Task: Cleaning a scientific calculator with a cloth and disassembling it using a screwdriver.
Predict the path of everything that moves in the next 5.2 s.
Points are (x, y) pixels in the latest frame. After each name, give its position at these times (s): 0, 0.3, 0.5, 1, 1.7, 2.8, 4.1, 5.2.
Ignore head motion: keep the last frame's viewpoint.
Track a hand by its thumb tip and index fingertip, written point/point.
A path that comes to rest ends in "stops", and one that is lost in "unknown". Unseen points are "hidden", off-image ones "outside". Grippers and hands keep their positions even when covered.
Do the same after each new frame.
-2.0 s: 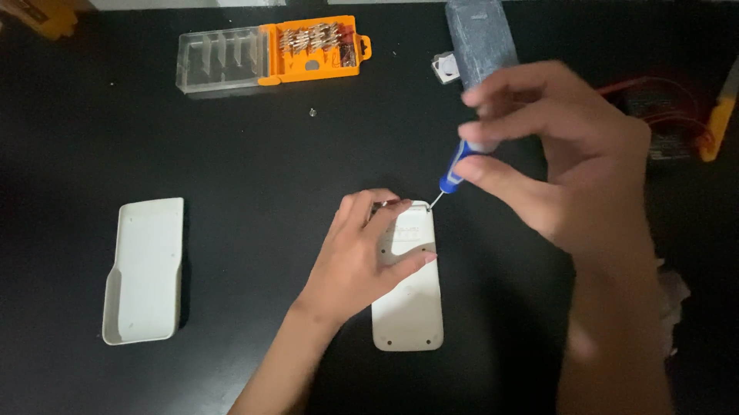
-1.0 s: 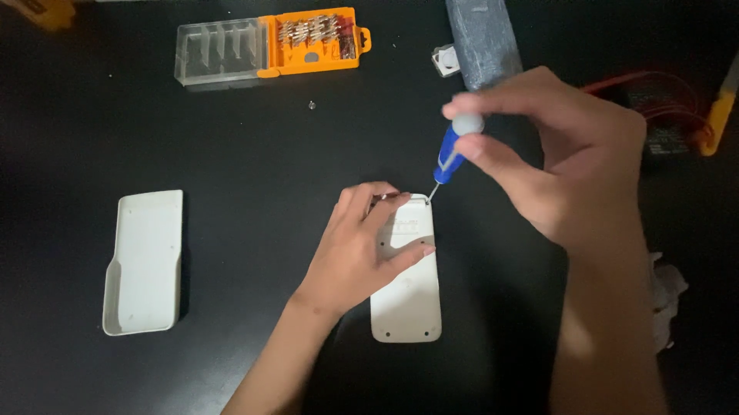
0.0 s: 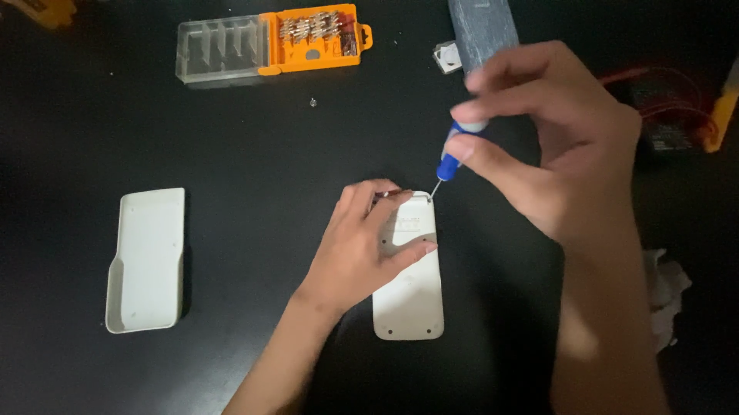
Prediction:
blue and grey screwdriver: (451, 157) (446, 148) (456, 143) (454, 147) (456, 144) (491, 112) (468, 115) (409, 151)
left hand: (431, 246)/(411, 195) (429, 247)/(412, 195) (430, 247)/(412, 195) (429, 246)/(411, 196) (430, 247)/(410, 196) (430, 246)/(411, 196) (436, 246)/(420, 186) (411, 252)/(391, 189)
right hand: (448, 136)/(458, 107) (473, 124)/(449, 95) (462, 132)/(465, 97) (471, 126)/(460, 86) (474, 120)/(462, 79) (515, 81)/(525, 51) (489, 91)/(504, 62) (423, 121)/(431, 94)

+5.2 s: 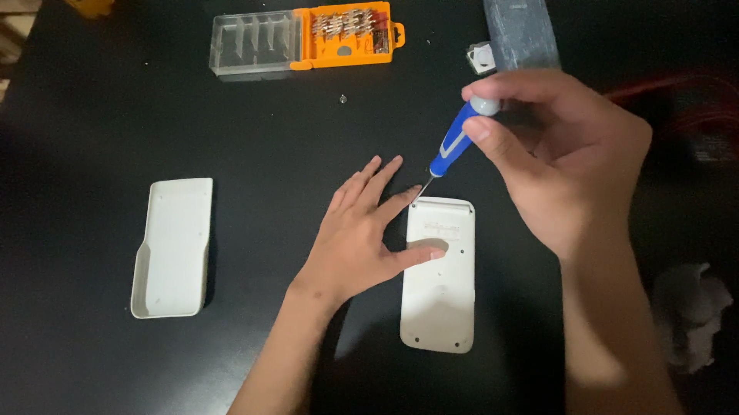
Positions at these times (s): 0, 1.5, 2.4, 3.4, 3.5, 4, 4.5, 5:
blue and grey screwdriver: (450, 149) (422, 169) (430, 161) (435, 157) (432, 162) (432, 165) (434, 159) (428, 152)
left hand: (439, 254)/(420, 189) (437, 255)/(420, 190) (439, 253)/(422, 188) (428, 182)/(441, 137) (427, 182)/(436, 145) (441, 197)/(438, 146) (439, 204)/(449, 144) (436, 191)/(443, 143)
right hand: (468, 118)/(479, 91) (397, 161)/(418, 133) (425, 134)/(448, 114) (446, 139)/(430, 118) (436, 152)/(414, 133) (415, 162)/(429, 126) (416, 153)/(418, 111) (441, 136)/(431, 87)

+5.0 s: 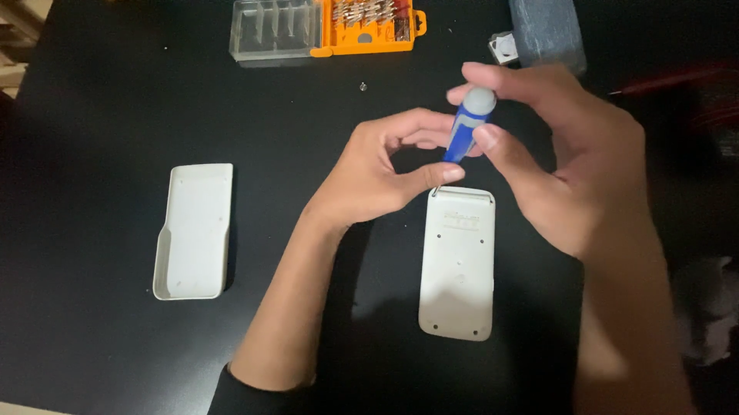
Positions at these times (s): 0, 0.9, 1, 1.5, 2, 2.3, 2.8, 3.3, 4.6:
blue and grey screwdriver: (461, 141) (473, 144) (472, 144) (564, 116) (568, 132) (540, 144) (496, 216) (502, 246) (497, 251)
left hand: (465, 180)/(474, 132) (436, 193)/(449, 164) (432, 206)/(448, 174) (438, 199)/(452, 179) (433, 194)/(448, 179) (430, 192)/(446, 173) (438, 194)/(453, 188) (451, 193)/(450, 197) (431, 196)/(443, 186)
right hand: (477, 123)/(469, 73) (476, 120)/(488, 71) (480, 117)/(490, 70) (622, 66)/(646, 4) (616, 82)/(619, 33) (577, 97)/(570, 59) (496, 160)/(477, 145) (490, 187)/(483, 180) (473, 198)/(477, 184)

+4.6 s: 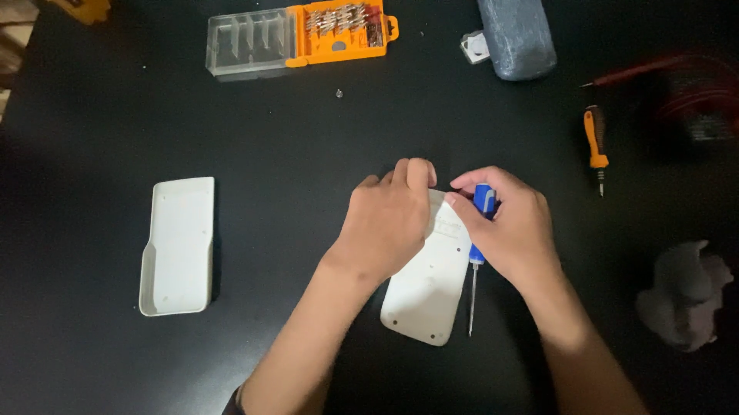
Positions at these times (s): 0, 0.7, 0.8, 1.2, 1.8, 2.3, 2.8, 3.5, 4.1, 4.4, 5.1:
blue and grey screwdriver: (478, 248) (477, 252) (477, 250) (478, 250) (476, 251) (510, 241) (506, 248) (509, 253) (554, 209) (544, 205) (543, 207)
left hand: (410, 197)/(421, 187) (415, 164)/(419, 149) (414, 164)/(414, 149) (415, 166)/(415, 144) (421, 164)/(413, 133) (407, 156)/(406, 129) (428, 161)/(424, 130) (426, 165)/(425, 132) (438, 262)/(445, 224) (433, 259)/(438, 214) (433, 262)/(438, 211)
right hand: (451, 197)/(454, 183) (451, 200)/(456, 187) (452, 196)/(454, 182) (451, 198)/(454, 185) (449, 200)/(454, 185) (491, 186)/(495, 170) (479, 209)/(483, 186) (473, 217)/(473, 193) (570, 155)/(566, 148) (594, 142)/(604, 137) (582, 149)/(597, 144)

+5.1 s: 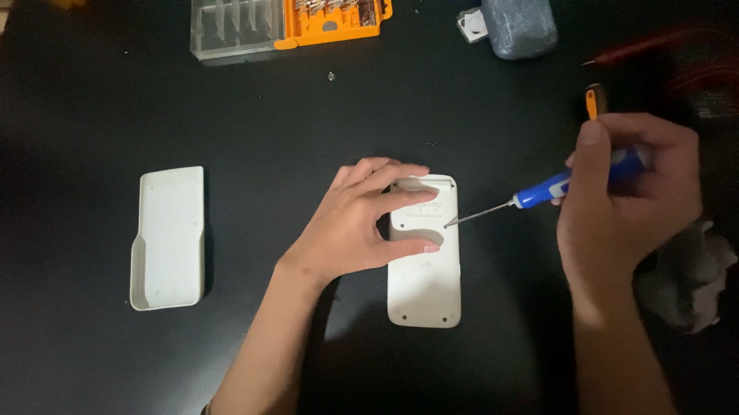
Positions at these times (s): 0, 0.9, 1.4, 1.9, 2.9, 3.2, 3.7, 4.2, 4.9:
blue and grey screwdriver: (545, 190) (475, 205) (482, 198) (466, 190) (474, 196) (477, 202) (478, 190) (471, 197) (472, 193)
left hand: (431, 249)/(435, 197) (431, 249)/(434, 201) (430, 249)/(434, 200) (431, 250)/(435, 201) (485, 231)/(496, 189) (472, 226)/(488, 197) (485, 230)/(493, 189) (473, 228)/(485, 184) (471, 235)/(486, 183)
right hand: (586, 128)/(602, 122) (453, 203)/(481, 157) (511, 178)/(490, 152) (465, 173)/(464, 145) (488, 203)/(460, 178) (484, 201)/(476, 179) (495, 189)/(477, 169) (484, 186)/(475, 184) (474, 193)/(471, 176)

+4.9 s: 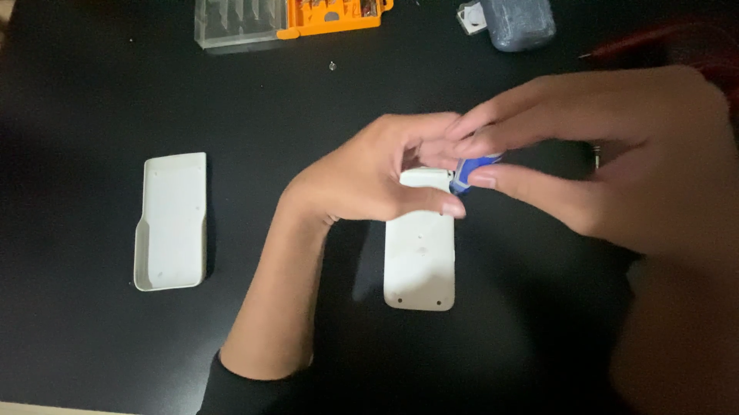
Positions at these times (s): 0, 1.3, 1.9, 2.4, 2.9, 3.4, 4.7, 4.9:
blue and grey screwdriver: (466, 175) (476, 169) (485, 171) (489, 163) (587, 86) (582, 88) (439, 160) (440, 159)
tiny dark screw: hidden hidden (443, 213) (445, 211) (437, 170) (429, 132) (422, 132) (422, 132)
left hand: (465, 217)/(481, 166) (474, 214)/(495, 157) (430, 222)/(457, 194) (441, 221)/(458, 203) (417, 145)/(424, 121) (421, 135)/(426, 112) (402, 250)/(414, 186) (405, 250)/(415, 187)
right hand: (468, 175)/(465, 158) (465, 176)/(444, 148) (477, 153)/(472, 125) (501, 135)/(501, 101) (647, 64)/(640, 24) (647, 53)/(638, 1) (441, 143)/(437, 115) (444, 134)/(447, 110)

